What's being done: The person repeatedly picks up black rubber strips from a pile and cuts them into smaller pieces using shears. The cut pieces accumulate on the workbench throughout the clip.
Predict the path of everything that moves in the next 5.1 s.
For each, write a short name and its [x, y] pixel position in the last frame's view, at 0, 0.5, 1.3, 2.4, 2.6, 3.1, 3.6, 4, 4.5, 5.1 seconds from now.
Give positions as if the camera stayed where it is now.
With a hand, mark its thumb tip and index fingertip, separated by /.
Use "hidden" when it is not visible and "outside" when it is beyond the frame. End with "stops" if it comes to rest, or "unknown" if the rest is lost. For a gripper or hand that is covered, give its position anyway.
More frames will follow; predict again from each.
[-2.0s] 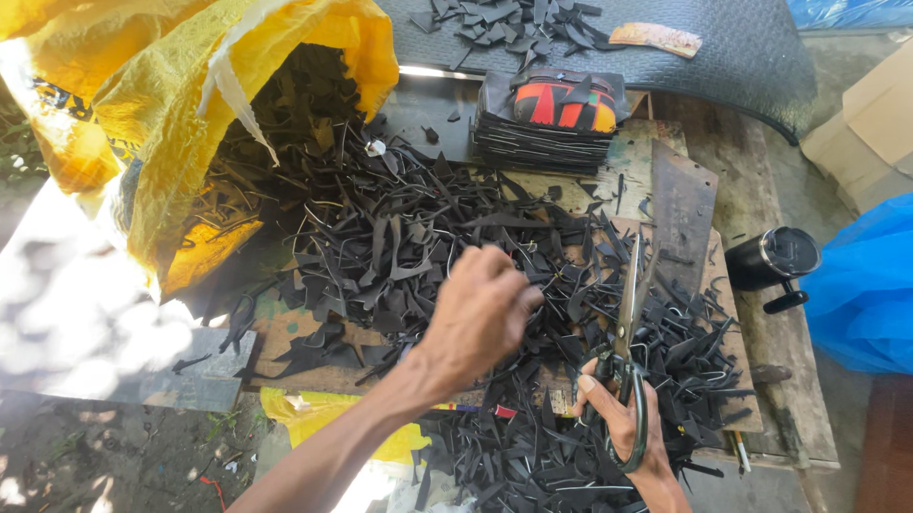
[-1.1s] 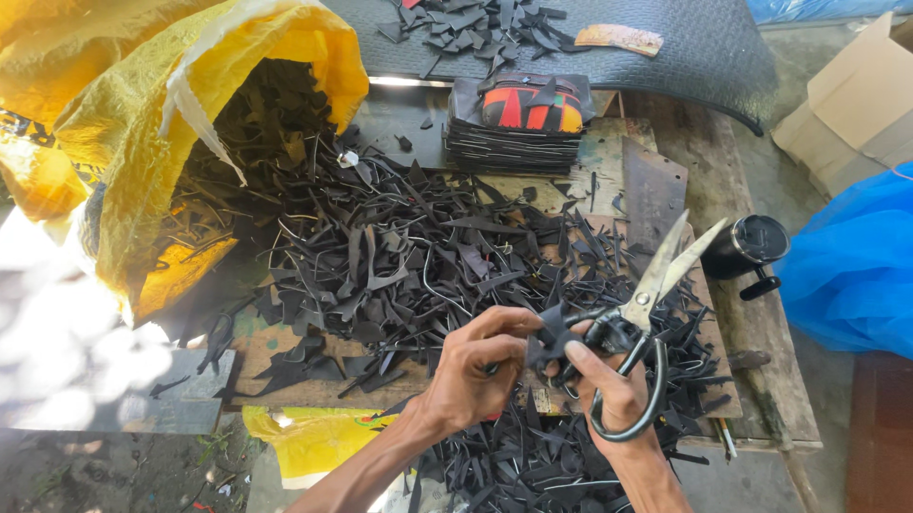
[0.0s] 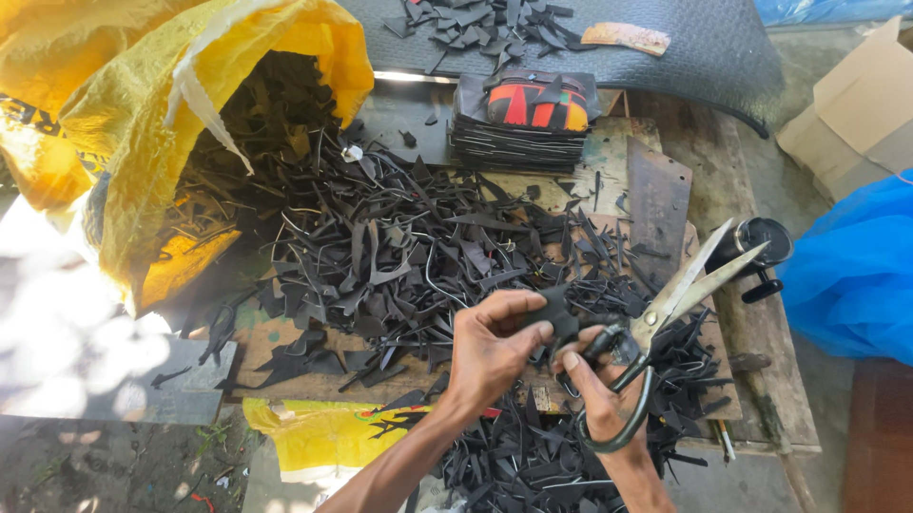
large metal shears with dark handles: [645, 331] [572, 367] [565, 364] [567, 362] [567, 362] [569, 365] [569, 368] [570, 372] [572, 378] [574, 384]
wide black rubber piece: [551, 313] [516, 254] [527, 271] [534, 274] [533, 274] [535, 276] [536, 277] [536, 280] [539, 287] [547, 308]
left hand: [545, 329]/[543, 304] [516, 267]/[513, 240] [535, 290]/[537, 254] [539, 294]/[542, 256] [538, 293]/[541, 255] [539, 291]/[541, 255] [540, 295]/[544, 256] [542, 296]/[546, 257] [547, 302]/[549, 266] [555, 326]/[556, 291]
right hand: [569, 356]/[570, 346] [541, 420]/[550, 389] [528, 398]/[541, 379] [531, 398]/[545, 399] [539, 395]/[543, 395] [546, 393]/[546, 401] [553, 397]/[550, 412] [552, 396]/[557, 428] [548, 403]/[553, 429] [554, 404]/[556, 436]

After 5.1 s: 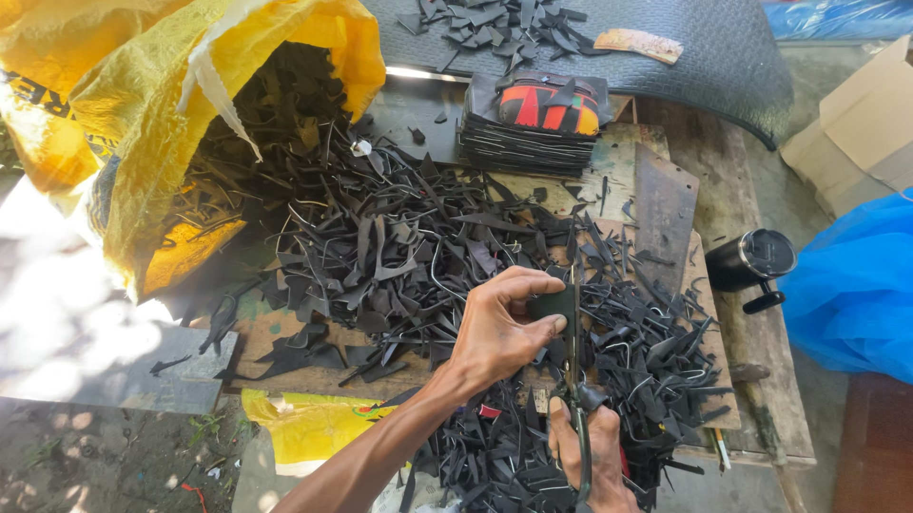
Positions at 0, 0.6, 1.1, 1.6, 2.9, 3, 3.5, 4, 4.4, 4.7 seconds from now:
large metal shears with dark handles: [575, 382] [588, 373] [577, 373] [563, 370] [574, 365] [574, 365] [574, 371] [572, 392] [614, 408] [613, 404]
wide black rubber piece: [553, 305] [532, 277] [534, 272] [544, 269] [562, 287] [562, 288] [561, 288] [560, 306] hidden hidden
left hand: [561, 322]/[563, 288] [521, 285]/[518, 279] [532, 283]/[527, 259] [543, 286]/[540, 251] [560, 302]/[557, 265] [560, 304]/[557, 268] [560, 304]/[558, 265] [561, 319]/[562, 288] [517, 335]/[531, 322] [528, 262]/[518, 226]
right hand: [554, 401]/[554, 433] [562, 393]/[566, 425] [545, 397]/[548, 407] [528, 417]/[536, 389] [547, 391]/[547, 393] [548, 389]/[547, 395] [554, 394]/[553, 423] [548, 410]/[549, 441] [590, 434]/[589, 452] [586, 425]/[585, 456]

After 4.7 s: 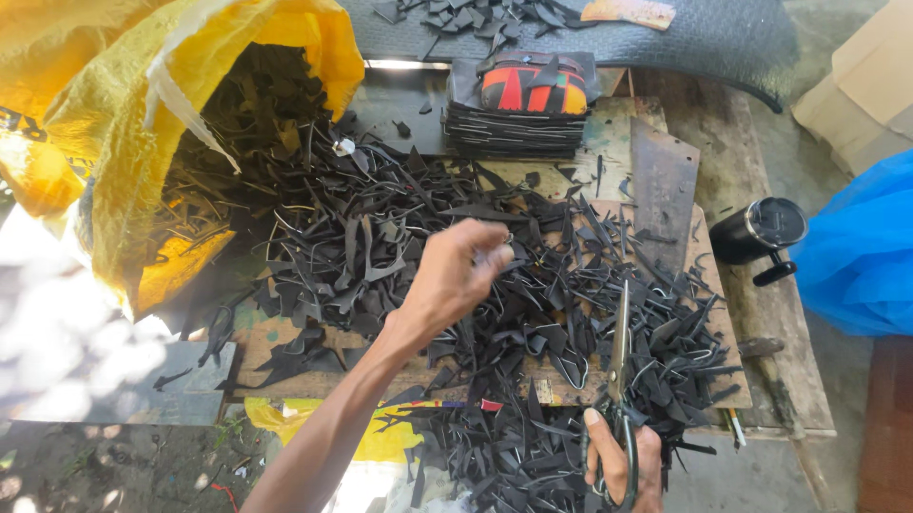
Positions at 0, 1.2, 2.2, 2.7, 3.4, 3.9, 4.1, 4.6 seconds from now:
large metal shears with dark handles: [616, 393] [633, 386] [637, 380] [613, 380] [600, 387] stops
long black rubber strip: hidden hidden hidden hidden [522, 296] [528, 277] [527, 272] [516, 280]
left hand: [514, 256]/[502, 219] [500, 269]/[504, 255] [621, 237]/[626, 221] [491, 294]/[510, 274] [482, 294]/[489, 273] [500, 306]/[502, 284] [492, 287]/[502, 266] [478, 289]/[492, 266]
right hand: [590, 417]/[591, 447] [608, 404]/[608, 435] [606, 395]/[606, 413] [588, 405]/[588, 427] [577, 409]/[580, 436] [575, 411]/[575, 427] [572, 416]/[571, 426] [569, 408]/[571, 422]

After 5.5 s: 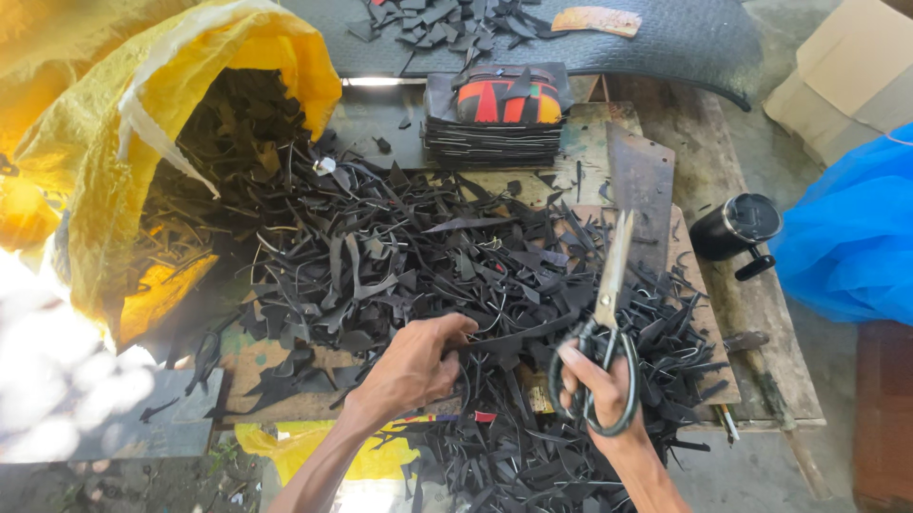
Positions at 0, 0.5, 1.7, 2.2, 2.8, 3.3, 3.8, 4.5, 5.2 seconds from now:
large metal shears with dark handles: [605, 319] [580, 431] [564, 413] [616, 395] [577, 401] [569, 389] [577, 393] [572, 392] [581, 315]
long black rubber strip: [511, 339] [511, 326] [517, 335] [556, 309] [533, 281] [533, 321] [525, 318] [501, 289] [521, 316]
left hand: [450, 354]/[471, 327] [473, 329]/[475, 313] [481, 338]/[486, 322] [510, 307]/[520, 272] [485, 294]/[499, 260] [505, 321]/[519, 292] [509, 327]/[520, 291] [494, 307]/[495, 282] [519, 324]/[518, 302]
right hand: [569, 352]/[567, 349] [573, 480]/[559, 473] [557, 483]/[552, 447] [596, 426]/[599, 429] [557, 449]/[563, 426] [553, 415]/[553, 424] [557, 421]/[559, 438] [552, 420]/[555, 431] [545, 349]/[543, 350]

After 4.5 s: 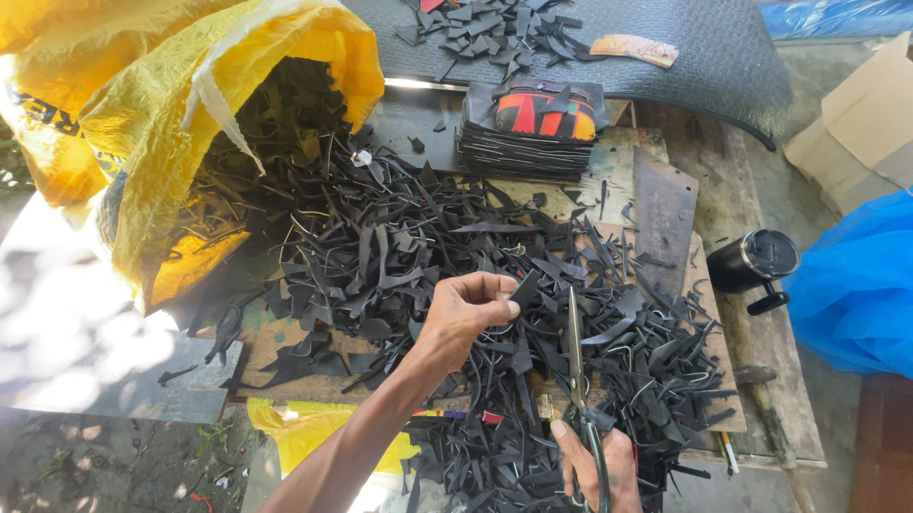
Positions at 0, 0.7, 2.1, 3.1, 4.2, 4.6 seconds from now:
large metal shears with dark handles: [579, 402] [599, 324] [566, 378] stops
long black rubber strip: [524, 292] [542, 319] [539, 271] stops
left hand: [515, 309]/[517, 285] [539, 326]/[540, 306] [543, 299]/[538, 248] [540, 288]/[536, 251] stops
right hand: [557, 427]/[558, 439] [562, 354]/[558, 355] [530, 412]/[542, 403] [546, 399]/[550, 416] [554, 411]/[550, 417] [554, 410]/[550, 422]

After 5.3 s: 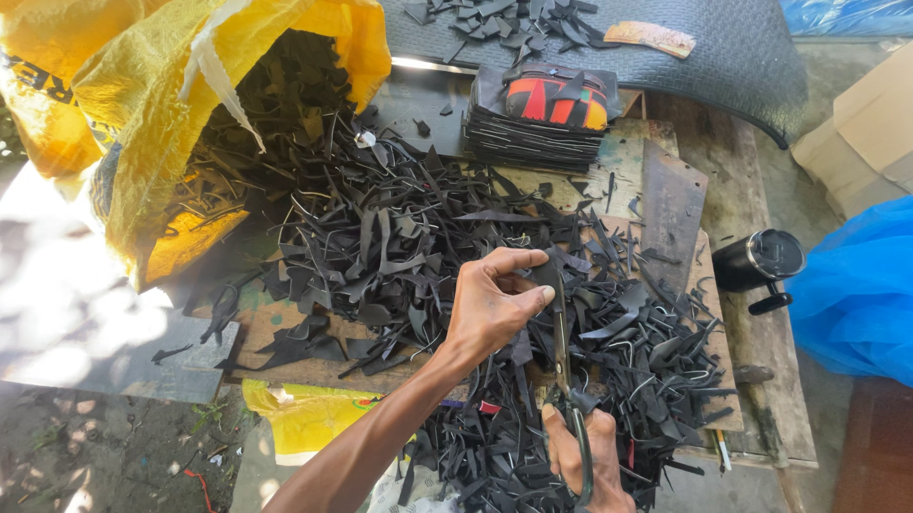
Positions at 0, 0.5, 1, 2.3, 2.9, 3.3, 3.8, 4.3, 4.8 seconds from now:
large metal shears with dark handles: [565, 385] [570, 375] [571, 379] [613, 388] [608, 387] [612, 388] [604, 387] [602, 389] [642, 306]
long black rubber strip: [546, 276] [557, 298] [559, 302] hidden hidden hidden hidden hidden hidden
pointed black rubber piece: hidden hidden hidden hidden hidden hidden [568, 308] [571, 305] [579, 325]
left hand: [549, 293]/[544, 259] [558, 318]/[558, 284] [559, 322]/[559, 289] [538, 301]/[544, 284] [510, 279]/[509, 260] [575, 340]/[566, 319] [559, 326]/[536, 270] [555, 329]/[539, 253] [573, 356]/[558, 287]
right hand: [546, 408]/[551, 437] [552, 395]/[549, 409] [557, 402]/[553, 418] [590, 409]/[588, 429] [586, 404]/[589, 436] [589, 407]/[589, 433] [583, 405]/[585, 436] [580, 407]/[579, 434] [601, 335]/[602, 333]

